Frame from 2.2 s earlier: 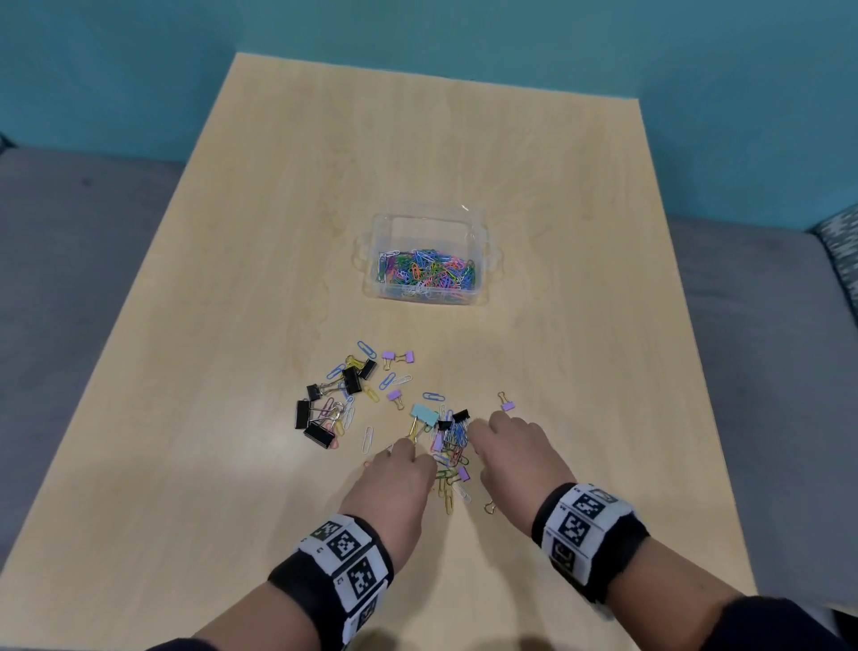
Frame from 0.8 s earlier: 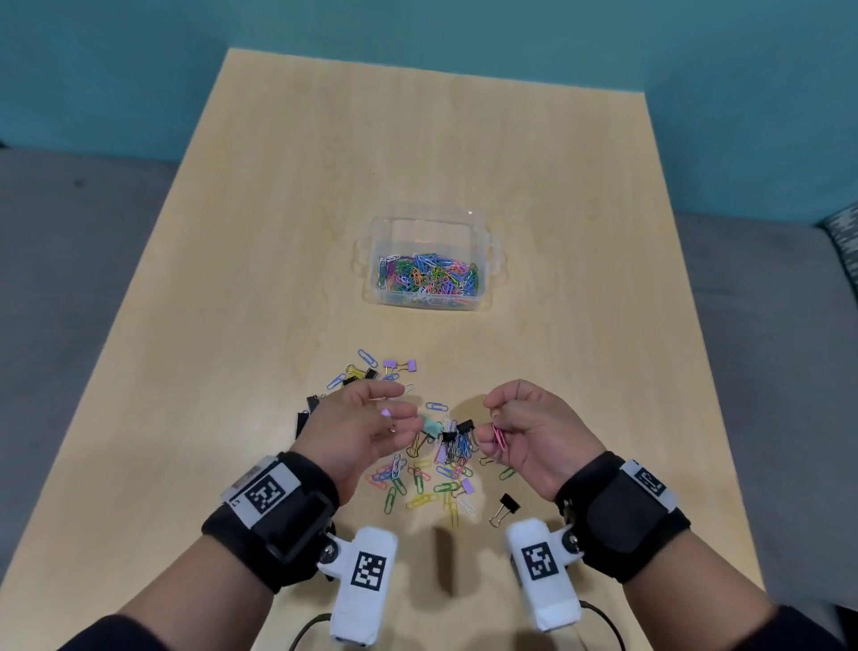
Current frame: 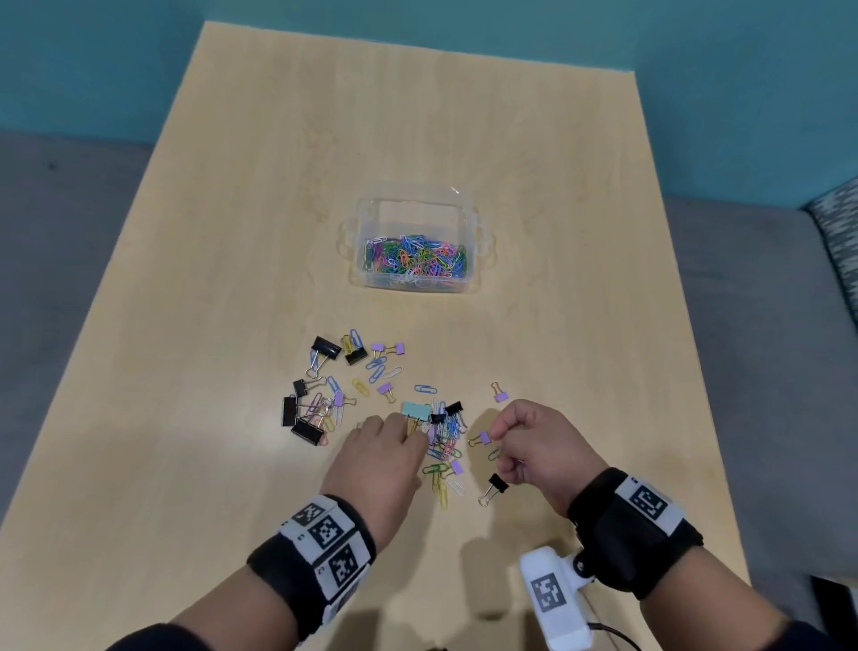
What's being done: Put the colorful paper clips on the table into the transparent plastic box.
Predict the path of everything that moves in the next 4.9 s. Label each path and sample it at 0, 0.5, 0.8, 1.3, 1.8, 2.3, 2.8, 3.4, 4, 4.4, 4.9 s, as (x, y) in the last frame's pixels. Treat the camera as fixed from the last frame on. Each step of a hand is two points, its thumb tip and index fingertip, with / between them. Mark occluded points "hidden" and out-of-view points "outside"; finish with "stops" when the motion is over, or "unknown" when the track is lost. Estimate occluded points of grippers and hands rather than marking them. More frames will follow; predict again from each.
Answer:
medium black binder clip: (496, 485) (496, 485) (496, 485) (496, 485) (496, 485) (496, 485) (496, 485) (496, 485) (496, 485) (500, 486) (521, 484)
bunch of colorful paper clips: (437, 475) (445, 487) (435, 499) (398, 491) (417, 475) (418, 475) (422, 472) hidden hidden hidden hidden
left hand: (405, 501)/(408, 468) (389, 521)/(420, 482) (369, 540)/(409, 509) (359, 535)/(360, 515) (388, 497)/(406, 488) (383, 495)/(407, 477) (376, 501)/(410, 470) (379, 353)/(391, 331) (342, 405)/(347, 399) (366, 476)/(369, 457) (361, 465)/(368, 438)
right hand: (513, 450)/(495, 441) (486, 494)/(472, 482) (476, 490)/(453, 470) (439, 526)/(455, 503) (436, 503)/(424, 494) (449, 512)/(424, 494) (450, 502)/(427, 493) (467, 351)/(452, 338) (494, 383)/(484, 372) (514, 505)/(502, 487) (538, 508)/(527, 490)

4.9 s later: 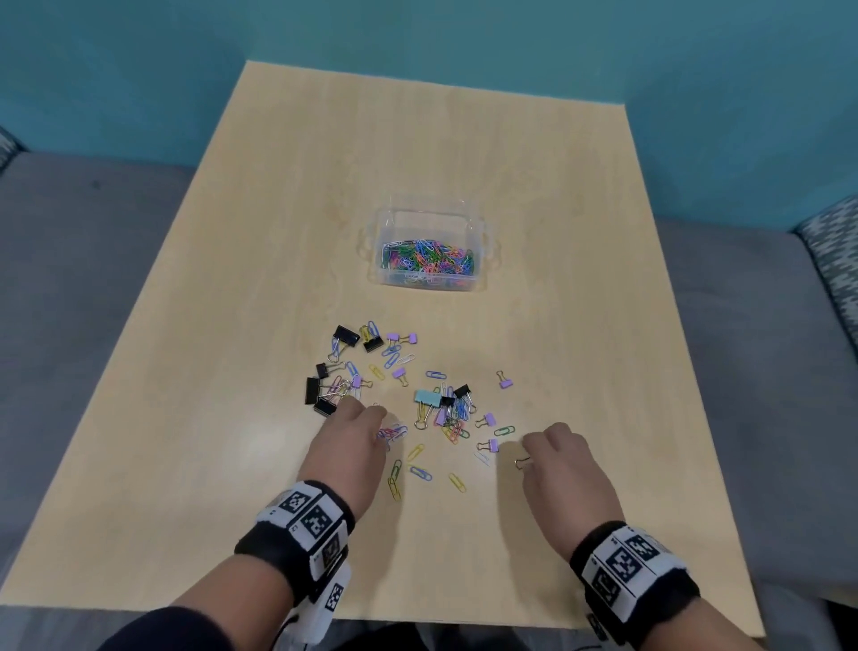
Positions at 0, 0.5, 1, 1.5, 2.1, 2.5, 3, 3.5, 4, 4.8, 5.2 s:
teal binder clip: (426, 400) (426, 400) (426, 400) (420, 394) (412, 386) (349, 431) (318, 458) (312, 458) stops
bunch of colorful paper clips: hidden hidden hidden hidden hidden (413, 456) (413, 456) (413, 456) (461, 412) (434, 449) (429, 444)
left hand: (377, 438)/(383, 416) (370, 494)/(392, 460) (390, 469)/(415, 427) (427, 403)/(432, 387) (416, 391)/(418, 385) (342, 426)/(355, 412) (305, 472)/(319, 462) (356, 461)/(364, 449) (433, 467)/(456, 425) (397, 465)/(406, 436) (415, 463)/(426, 409)
right hand: (540, 483)/(530, 466) (478, 542)/(463, 492) (467, 515)/(457, 465) (467, 498)/(456, 461) (466, 466)/(451, 430) (480, 446)/(452, 426) (450, 418)/(450, 420) (552, 397)/(539, 389) (510, 512)/(500, 474) (484, 557)/(462, 511) (436, 474)/(439, 419)

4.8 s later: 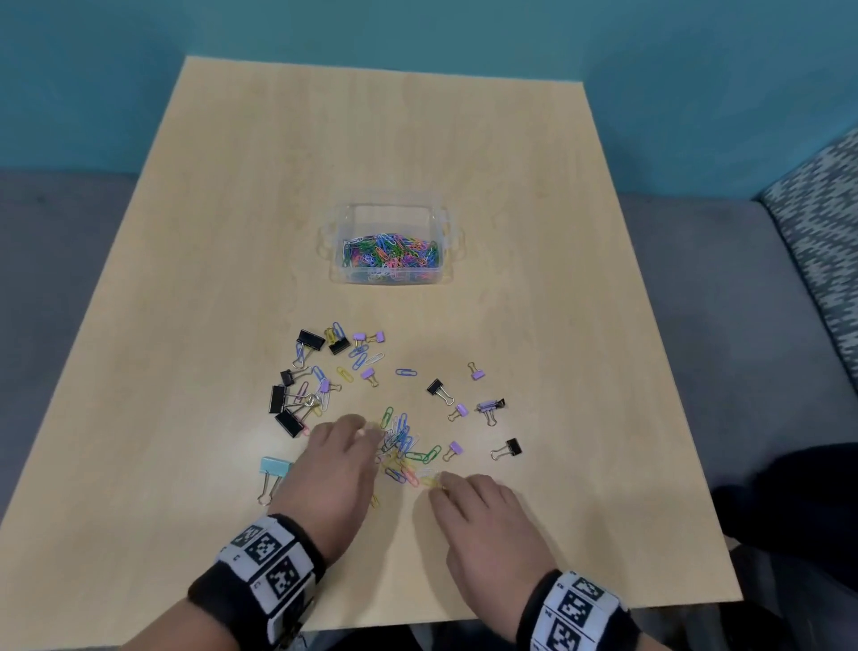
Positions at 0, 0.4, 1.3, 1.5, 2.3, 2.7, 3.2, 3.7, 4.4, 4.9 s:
bunch of colorful paper clips: (405, 450) (401, 444) (415, 431) (417, 424) (386, 239) hidden hidden hidden hidden hidden
bunch of colorful paper clips: hidden hidden hidden hidden (397, 439) (401, 448) (404, 423) (396, 349) (386, 247) hidden
left hand: (369, 468)/(377, 438) (390, 464)/(397, 409) (376, 446)/(391, 438) (380, 437)/(387, 441) (369, 362)/(373, 345) (391, 468)/(387, 405) (368, 441)/(397, 421) (378, 352)/(368, 362) (359, 428)/(367, 403) (353, 419)/(364, 381)
right hand: (463, 553)/(439, 508) (411, 473)/(411, 418) (432, 436)/(436, 437) (437, 436)/(440, 432) (432, 373)/(420, 356) (418, 472)/(407, 410) (433, 434)/(414, 428) (425, 357)/(427, 359) (430, 407)/(408, 387) (414, 439)/(392, 406)

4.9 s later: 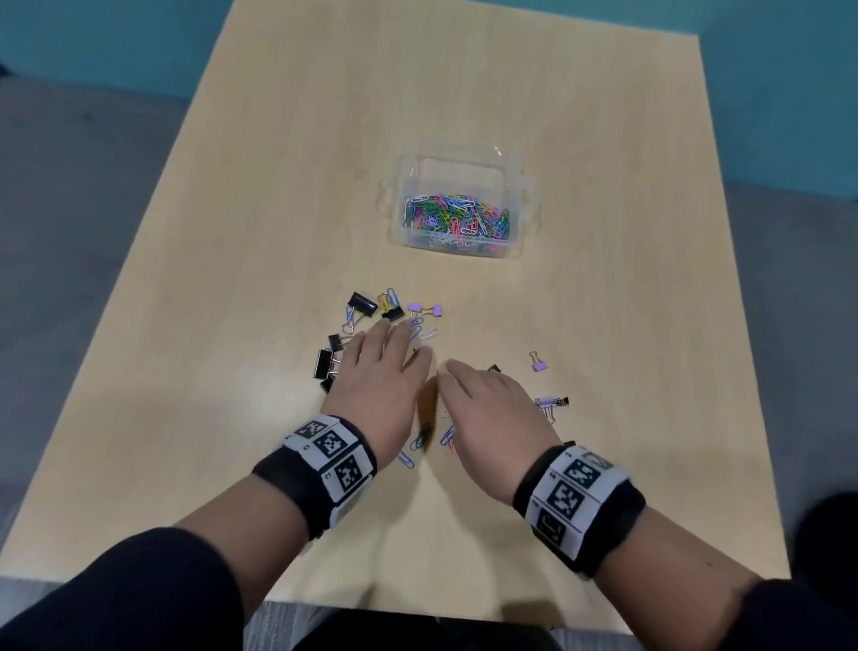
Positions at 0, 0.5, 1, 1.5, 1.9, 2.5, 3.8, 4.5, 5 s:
large black binder clip: (323, 364) (323, 364) (323, 364) (323, 364) (323, 364) (323, 364) (297, 351) stops
left hand: (401, 396)/(417, 357) (409, 372)/(421, 332) (408, 418)/(400, 374) (401, 440)/(394, 401) (362, 449)/(362, 412) (364, 437)/(371, 402) (304, 409)/(302, 379) (329, 394)/(311, 395) (291, 420)/(296, 409)
right hand: (467, 428)/(445, 388) (459, 383)/(429, 342) (463, 421)/(449, 374) (475, 472)/(456, 431) (425, 416)/(400, 373) (446, 406)/(416, 366) (412, 424)/(372, 394) (386, 432)/(348, 383) (417, 443)/(395, 411)

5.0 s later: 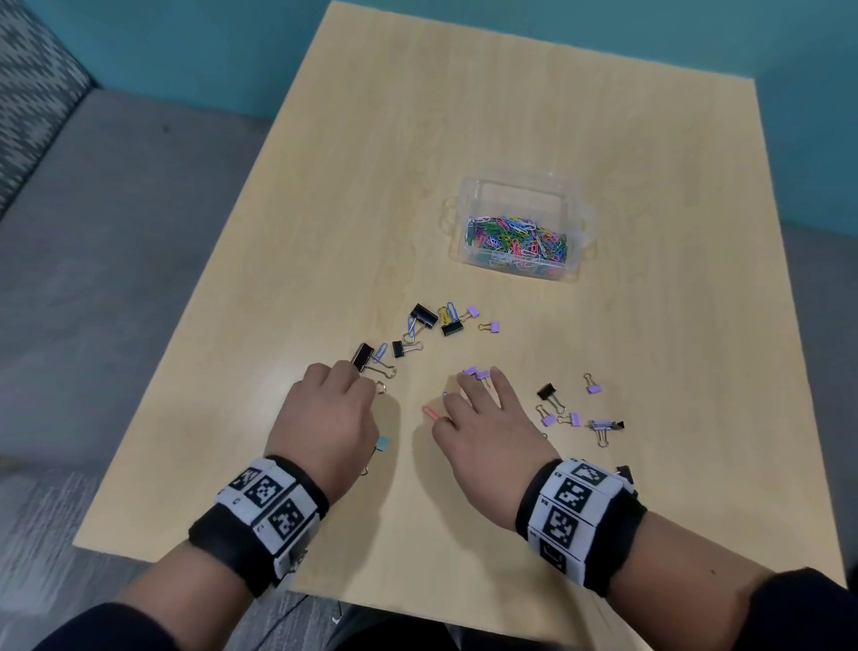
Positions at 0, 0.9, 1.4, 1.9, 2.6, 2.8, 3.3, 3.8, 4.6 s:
large black binder clip: (424, 317) (424, 317) (424, 317) (437, 317) (390, 315) (384, 316) (369, 317) stops
small black binder clip: (398, 349) (415, 360) (432, 361) (449, 363) (450, 357) (463, 355) hidden hidden hidden
left hand: (357, 421)/(359, 412) (368, 385)/(382, 367) (378, 360)/(396, 352) (432, 326)/(430, 306) (374, 317)/(381, 306) (402, 338)/(433, 318) (419, 332)/(443, 322) (411, 333)/(422, 328) (409, 322)/(442, 301)
right hand: (475, 454)/(452, 422) (444, 420)/(417, 376) (465, 408)/(449, 386) (479, 440)/(457, 404) (470, 430)/(450, 380) (484, 437)/(466, 382) (478, 419)/(463, 361) (464, 400)/(448, 355) (468, 346)/(475, 348)

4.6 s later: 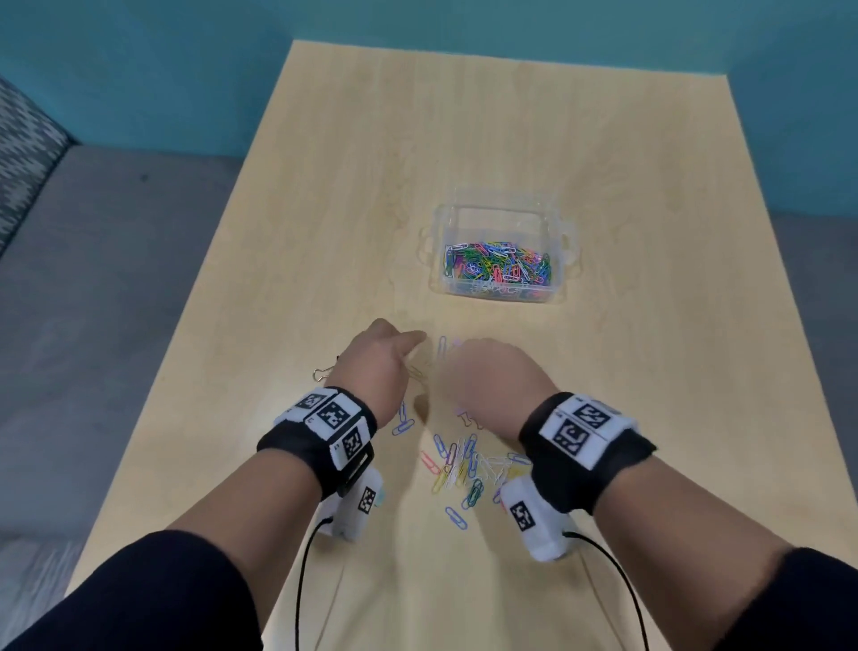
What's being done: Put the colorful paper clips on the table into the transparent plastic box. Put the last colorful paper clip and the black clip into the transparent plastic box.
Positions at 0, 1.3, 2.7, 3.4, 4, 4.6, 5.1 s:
bunch of colorful paper clips: (463, 467) (500, 479) (489, 471) (493, 473) (504, 239) (505, 264) hidden
left hand: (391, 363)/(425, 336) (467, 511)/(463, 478) (467, 481)/(481, 463) (467, 467)/(471, 472) (490, 229)/(492, 228) (455, 536)/(454, 453) (477, 505)/(469, 465)
right hand: (452, 387)/(461, 387) (530, 540)/(520, 479) (505, 483)/(489, 456) (524, 473)/(530, 482) (529, 240)/(528, 234) (523, 527)/(526, 455) (511, 509)/(507, 470)

